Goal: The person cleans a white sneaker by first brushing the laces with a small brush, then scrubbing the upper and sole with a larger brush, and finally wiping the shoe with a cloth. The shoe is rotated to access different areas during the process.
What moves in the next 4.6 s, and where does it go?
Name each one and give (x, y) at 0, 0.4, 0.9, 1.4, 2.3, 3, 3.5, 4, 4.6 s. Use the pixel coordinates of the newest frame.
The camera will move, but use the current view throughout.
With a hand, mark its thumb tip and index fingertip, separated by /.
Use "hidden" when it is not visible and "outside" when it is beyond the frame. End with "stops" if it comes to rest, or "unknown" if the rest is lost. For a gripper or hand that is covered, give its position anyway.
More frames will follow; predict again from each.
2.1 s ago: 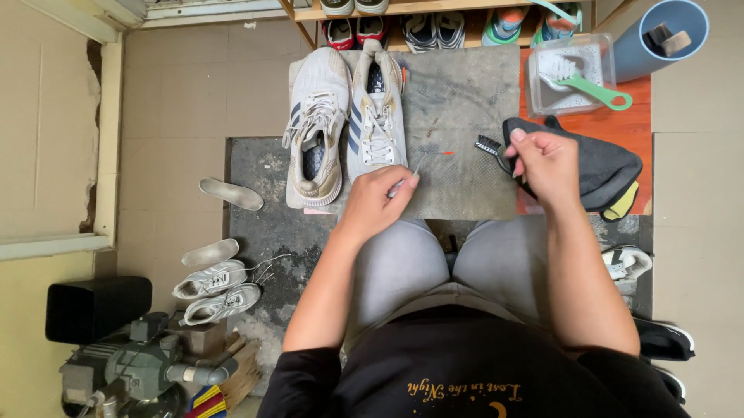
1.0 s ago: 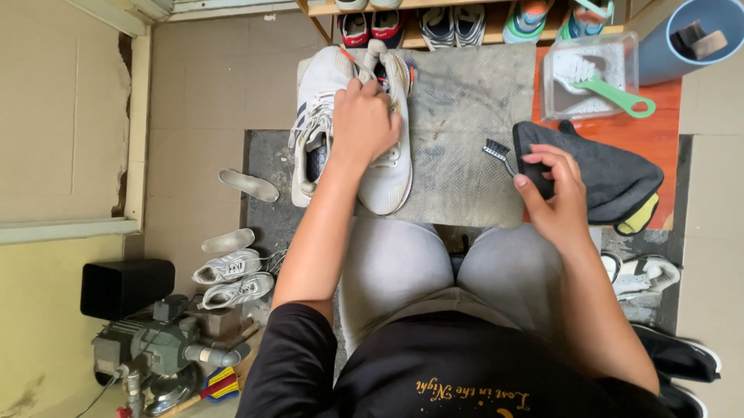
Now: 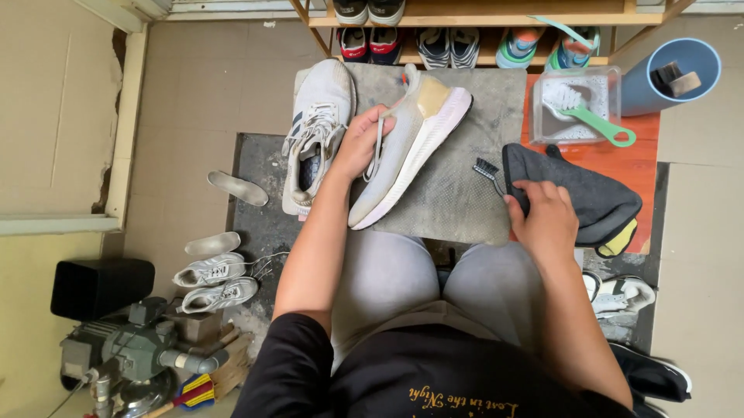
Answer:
white sneaker with blue stripes: (407, 145) (408, 162) (406, 167) (411, 163) (412, 169) (418, 171) stops
small black brush: (501, 192) (508, 210) stops
dark gray and yellow cloth: (578, 195) (556, 186) (576, 196) (533, 191) (504, 184) (496, 166) (495, 165) (496, 165) (488, 152)
left hand: (391, 118)/(390, 125) (411, 136)/(408, 140) (411, 139)/(404, 142) (419, 136)/(407, 138) (421, 138)/(413, 133) (423, 140)/(414, 126) (424, 141)/(414, 127) stops
right hand: (510, 200)/(517, 188) (576, 186)/(609, 179) (636, 202)/(658, 211) (522, 159)/(525, 162) (450, 172)/(452, 180) (466, 139)/(469, 149) (468, 144)/(474, 156) (469, 143)/(472, 154) (464, 117)/(445, 118)

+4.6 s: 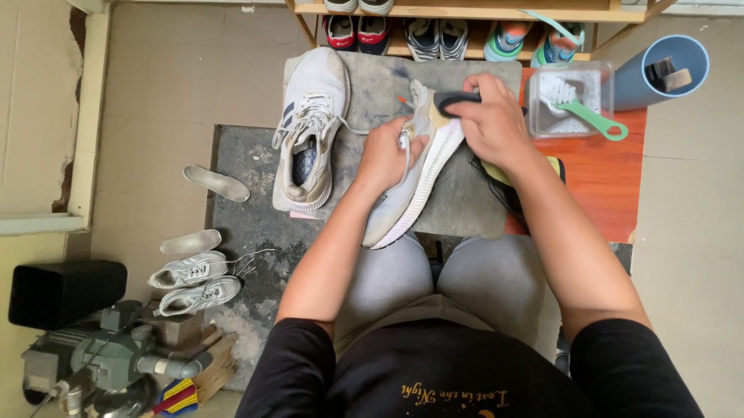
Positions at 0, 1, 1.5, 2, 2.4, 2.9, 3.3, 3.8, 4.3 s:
white sneaker with blue stripes: (418, 165) (418, 164) (417, 164) (416, 165) (418, 166) (442, 154) (429, 150) (442, 150) (444, 138)
dark gray and yellow cloth: (494, 145) (488, 139) (488, 136) (484, 138) (494, 135) (516, 152) (492, 135) (498, 123) (502, 131)
left hand: (424, 139)/(416, 117) (422, 138)/(414, 120) (420, 136)/(410, 122) (419, 133)/(415, 115) (422, 142)/(409, 145) (446, 157)/(429, 158) (429, 149)/(412, 159) (447, 149)/(418, 164) (447, 130)/(425, 149)
right hand: (465, 110)/(445, 111) (449, 102)/(437, 99) (445, 92)/(432, 94) (457, 86)/(438, 88) (499, 97)/(489, 90) (522, 131)/(524, 114) (497, 104)/(477, 107) (501, 86)/(503, 67) (488, 111)/(515, 85)

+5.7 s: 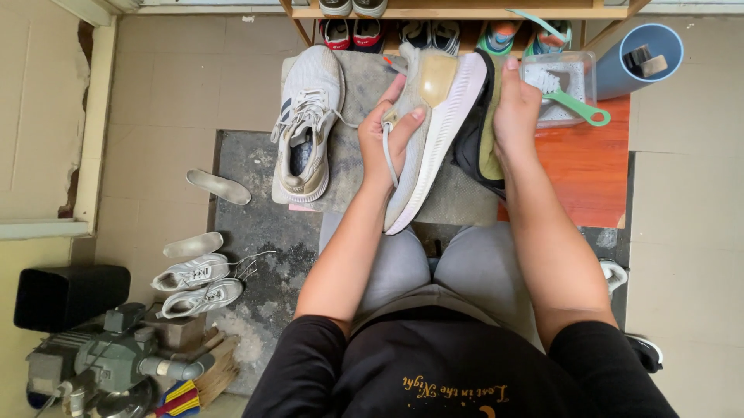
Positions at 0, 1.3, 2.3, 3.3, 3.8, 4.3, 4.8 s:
white sneaker with blue stripes: (424, 134) (398, 101) (376, 92) (418, 103) (397, 93) (402, 101) (427, 109)
dark gray and yellow cloth: (482, 128) (451, 148) (468, 167) (484, 155) (483, 127) (481, 131) (459, 157)
left hand: (420, 111)/(415, 116) (382, 82)/(385, 97) (342, 73)/(347, 78) (379, 92)/(363, 69) (381, 155)/(384, 119) (402, 149)/(350, 99) (439, 161)/(399, 106)
right hand: (511, 61)/(519, 102) (447, 148)/(426, 140) (440, 191)/(421, 192) (470, 112)/(453, 100) (432, 131)/(429, 132) (431, 141)/(432, 142) (456, 136)/(439, 121)

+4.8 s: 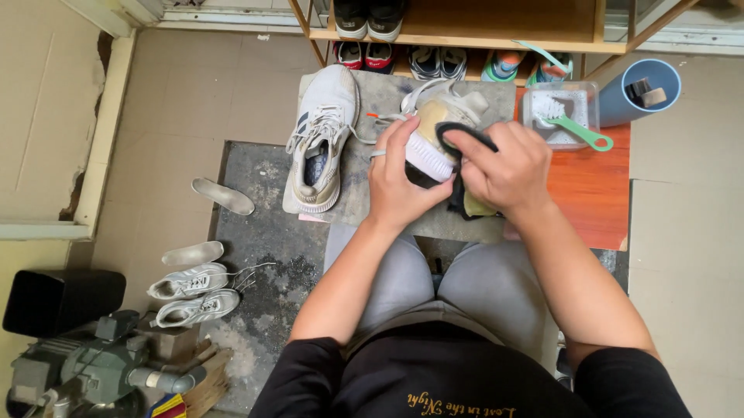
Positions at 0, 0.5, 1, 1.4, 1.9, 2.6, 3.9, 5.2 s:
white sneaker with blue stripes: (442, 125) (443, 127) (451, 129) (456, 133) (442, 123) (439, 121) (455, 131) (459, 128)
dark gray and yellow cloth: (471, 172) (466, 177) (487, 165) (495, 164) (456, 189) (461, 202) (462, 197) (474, 205)
left hand: (450, 175)/(416, 121) (452, 179)/(421, 126) (461, 177)/(436, 125) (461, 182)/(441, 130) (453, 174)/(402, 118) (452, 167)/(389, 111) (469, 178)/(411, 119) (469, 183)/(420, 117)
right hand: (469, 151)/(453, 137) (474, 158)/(448, 142) (501, 132)/(475, 110) (520, 128)/(493, 106) (461, 186)/(440, 175) (466, 191)/(446, 179) (466, 176)/(445, 164) (480, 171)/(461, 157)

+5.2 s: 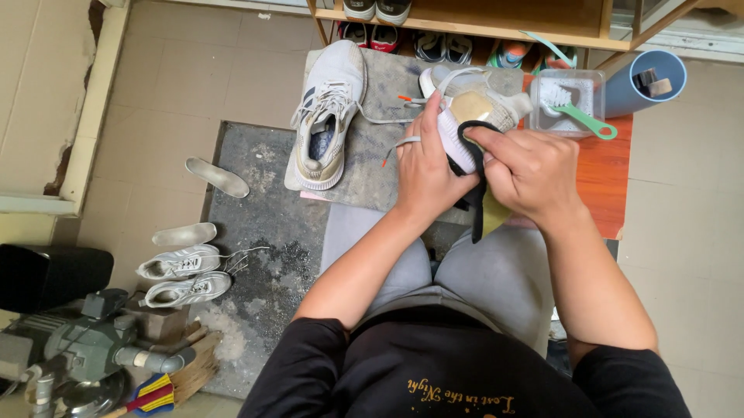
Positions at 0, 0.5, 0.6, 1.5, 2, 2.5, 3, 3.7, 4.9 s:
white sneaker with blue stripes: (471, 109) (462, 103) (443, 92) (434, 93) (434, 92) (439, 96) (444, 98) (435, 102) (413, 118)
dark gray and yellow cloth: (484, 186) (493, 179) (519, 165) (466, 143) (466, 162) (450, 143) (452, 141) (466, 155) (445, 142)
left hand: (476, 167)/(434, 95) (472, 154)/(429, 92) (461, 138)/(409, 87) (456, 138)/(395, 99) (451, 137)/(402, 97) (448, 139)/(411, 109) (454, 139)/(415, 111) (460, 149)/(398, 120) (402, 135)/(373, 123)
right hand: (491, 152)/(472, 137) (520, 139)/(505, 108) (567, 125)/(572, 84) (457, 159)/(437, 142) (465, 126)/(436, 110) (447, 156)/(424, 144) (453, 155)/(426, 143) (466, 168)/(440, 163) (451, 146)/(424, 142)

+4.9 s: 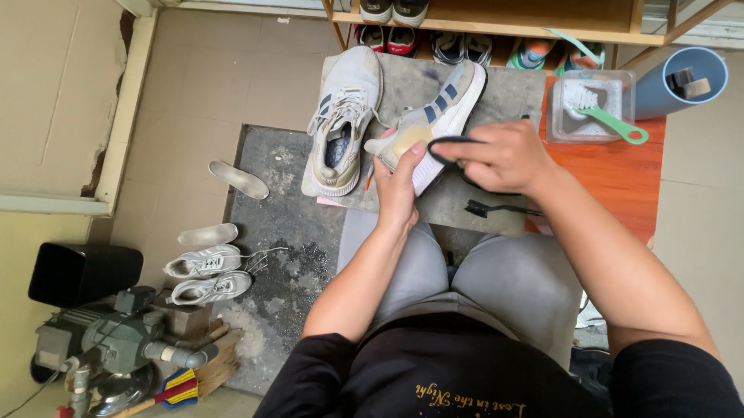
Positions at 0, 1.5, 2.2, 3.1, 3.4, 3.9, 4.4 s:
dark gray and yellow cloth: (465, 151) (483, 166) (490, 164) (479, 162) (479, 160) (480, 159) (465, 167)
left hand: (421, 143)/(392, 130) (411, 153)/(393, 146) (407, 148)/(395, 137) (397, 147)/(395, 135) (399, 146)/(397, 135) (402, 143)/(396, 131) (409, 138)/(399, 125)
right hand: (471, 155)/(444, 151) (475, 146)/(442, 135) (488, 140)/(465, 132) (463, 186)/(436, 186) (469, 178)/(444, 173) (472, 180)/(442, 182) (465, 170)/(440, 179)

